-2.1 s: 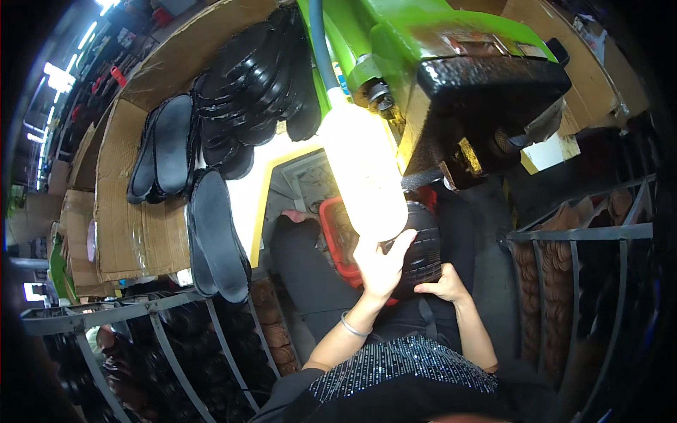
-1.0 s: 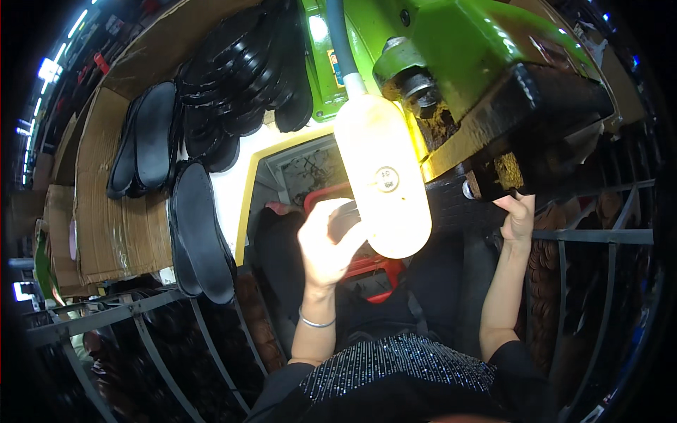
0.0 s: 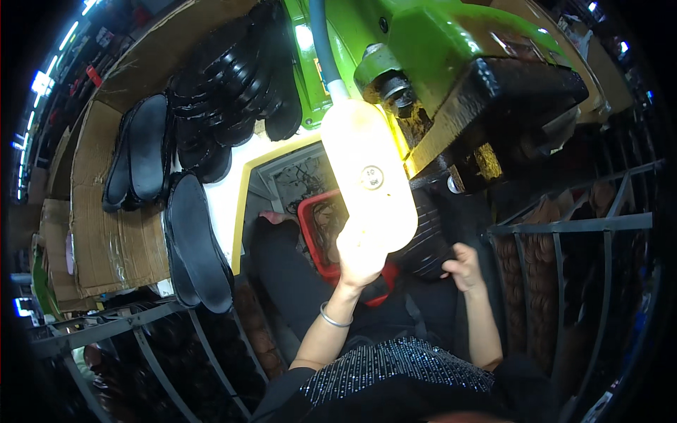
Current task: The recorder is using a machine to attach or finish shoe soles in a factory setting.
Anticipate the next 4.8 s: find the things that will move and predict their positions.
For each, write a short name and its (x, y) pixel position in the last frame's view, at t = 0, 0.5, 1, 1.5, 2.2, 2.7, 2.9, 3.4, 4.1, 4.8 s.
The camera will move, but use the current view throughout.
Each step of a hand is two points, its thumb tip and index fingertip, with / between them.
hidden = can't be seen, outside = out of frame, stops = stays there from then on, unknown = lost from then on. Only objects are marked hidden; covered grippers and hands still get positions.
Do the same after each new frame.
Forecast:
black rubber shoe sole: (423, 235) (425, 208) (364, 246) (515, 145) hidden hidden hidden hidden hidden hidden
black rubber shoe sole: (200, 241) (200, 241) (200, 241) (193, 231) (394, 261) (426, 235) (431, 239) (471, 214) (448, 206) (429, 240)
left hand: (391, 232)/(379, 211) (353, 226)/(337, 203) (330, 273)/(319, 266) (264, 295)/(224, 254) (376, 271)/(349, 255) (420, 212)/(406, 203) (410, 206)/(399, 198) (412, 215)/(400, 202) (404, 224)/(377, 204) (410, 202)/(402, 202)
right hand: (446, 264)/(446, 252) (479, 164)/(483, 144) (384, 213)/(399, 194) (514, 161)/(536, 147) (395, 278)/(395, 246) (414, 287)/(414, 270) (435, 289)/(433, 266) (528, 217)/(534, 192) (502, 195)/(499, 173) (433, 286)/(420, 263)

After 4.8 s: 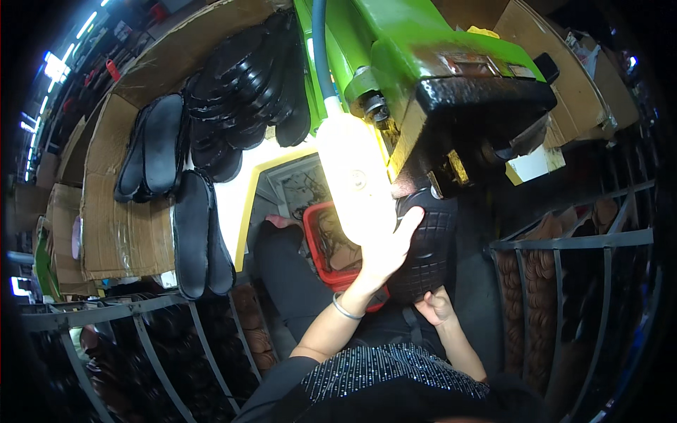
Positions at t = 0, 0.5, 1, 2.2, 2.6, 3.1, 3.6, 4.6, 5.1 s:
black rubber shoe sole: (425, 246) (425, 243) (446, 239) (437, 203) (397, 217) (361, 235) (419, 223) (433, 241) (432, 218)
left hand: (409, 209)/(402, 208) (398, 225)/(393, 218) (399, 231)/(389, 212) (368, 229)/(357, 219) (343, 222)/(327, 198) (312, 250)/(307, 233) (410, 217)/(403, 209) (402, 234)/(393, 213) (362, 233)/(349, 217)
right hand: (430, 294)/(419, 271) (438, 294)/(439, 276) (489, 270)/(501, 246) (494, 168)/(502, 146) (477, 178)/(481, 151) (399, 215)/(414, 195) (409, 243)/(416, 219) (449, 295)/(449, 275) (492, 203)/(492, 188)

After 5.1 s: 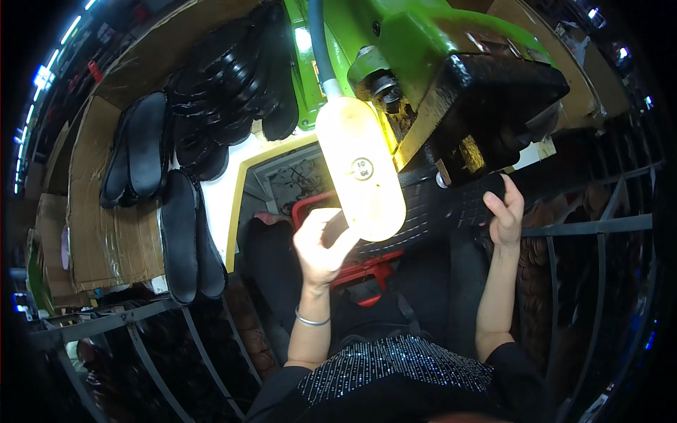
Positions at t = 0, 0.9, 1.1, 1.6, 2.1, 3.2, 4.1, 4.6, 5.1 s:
black rubber shoe sole: (428, 209) (389, 236) (489, 187) (410, 59) stops
black rubber shoe sole: (179, 237) (179, 237) (179, 237) (179, 229) (367, 280) (436, 232) (360, 229) (407, 212) (440, 209)
left hand: (357, 227)/(342, 212) (379, 261)/(371, 244) (279, 250)/(251, 229) (191, 281)/(173, 273) (380, 294)/(336, 276) (400, 227)/(388, 210) (302, 252)/(294, 239) (388, 223)/(378, 203) (393, 225)/(377, 200)
right hand: (488, 193)/(486, 178) (393, 220)/(409, 205) (484, 207)/(506, 188) (412, 131)/(418, 119) (380, 266)/(386, 217) (466, 265)/(471, 236) (414, 203)/(424, 173) (398, 247)/(405, 217) (496, 191)/(502, 178)

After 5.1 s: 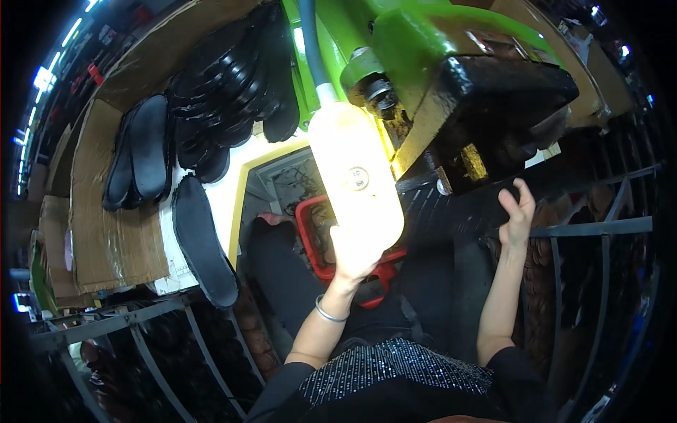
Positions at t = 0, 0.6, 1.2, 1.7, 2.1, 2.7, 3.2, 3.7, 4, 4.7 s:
black rubber shoe sole: (444, 211) (340, 234) (389, 236) (459, 72) hidden hidden hidden hidden hidden hidden
black rubber shoe sole: (203, 241) (203, 241) (203, 241) (201, 230) (381, 270) (421, 245) (459, 219) (430, 210) (417, 209) (429, 201)
left hand: (396, 228)/(379, 204) (276, 237)/(266, 226) (367, 273)/(357, 250) (216, 286)/(200, 269) (369, 278)/(320, 249) (412, 212)/(401, 202) (407, 221)/(393, 201) (359, 234)/(341, 211) (352, 241)/(307, 221) (365, 219)/(349, 209)
right hand: (500, 194)/(507, 180) (404, 208)/(415, 177) (412, 235)/(427, 210) (462, 123)/(466, 110) (392, 281)/(391, 245) (418, 292)/(418, 270) (518, 222)/(531, 202) (502, 171)/(507, 147) (486, 187)/(493, 157) (514, 157)/(523, 126)

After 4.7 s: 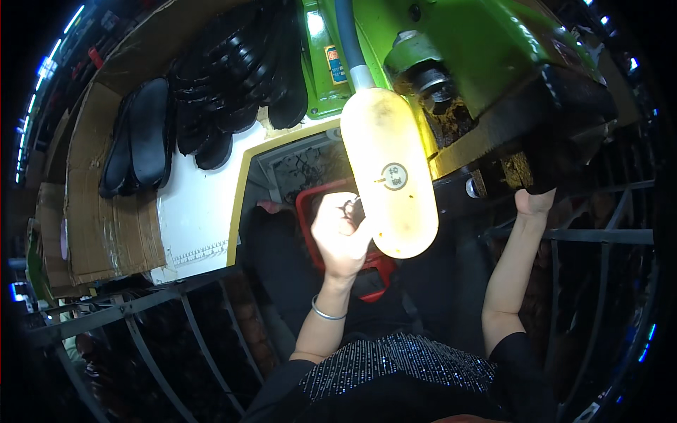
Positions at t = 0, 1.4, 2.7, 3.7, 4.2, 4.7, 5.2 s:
black rubber shoe sole: (444, 199) (356, 216) (449, 195) (445, 193) (364, 209) (424, 222) (439, 224)
left hand: (374, 213)/(357, 202) (309, 213)/(301, 206) (393, 203)/(381, 197) (394, 201)/(379, 193) (341, 205)/(322, 196) (402, 241)/(387, 228) (386, 249)/(360, 232)
right hand: (525, 159)/(535, 128) (460, 183)/(470, 156) (510, 155)/(522, 129) (503, 157)/(509, 129) (466, 174)/(472, 139) (428, 218)/(436, 205) (514, 170)/(503, 156)

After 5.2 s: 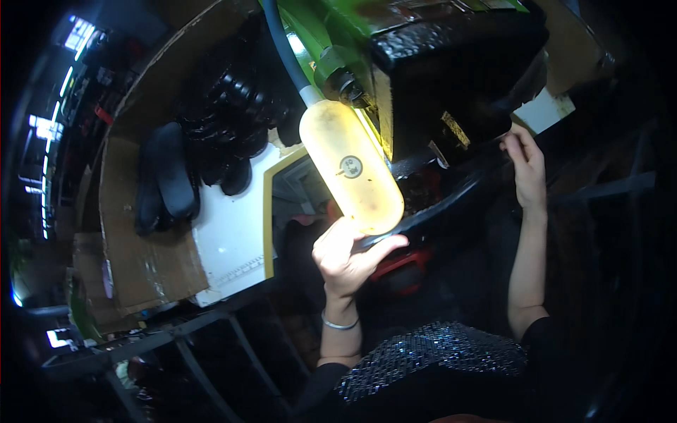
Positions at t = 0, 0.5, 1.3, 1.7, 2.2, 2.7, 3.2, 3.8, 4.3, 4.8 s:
black rubber shoe sole: (439, 206) (435, 184) (375, 218) (425, 184) (447, 202) (432, 196) (396, 216) (415, 191) (398, 204) (427, 32)
left hand: (400, 239)/(372, 228) (384, 200)/(367, 196) (333, 238)/(320, 234) (414, 205)/(404, 192) (411, 210)/(394, 192) (367, 230)/(352, 213) (368, 258)/(359, 245) (415, 198)/(407, 185) (379, 219)/(376, 208) (388, 215)/(386, 206)
right hand: (518, 135)/(505, 124) (489, 135)/(489, 125) (425, 184)/(432, 166) (419, 192)/(430, 168) (485, 221)/(486, 204) (485, 158)/(489, 135) (407, 202)/(430, 153) (422, 192)/(447, 149) (414, 207)/(434, 173) (469, 92)/(465, 80)

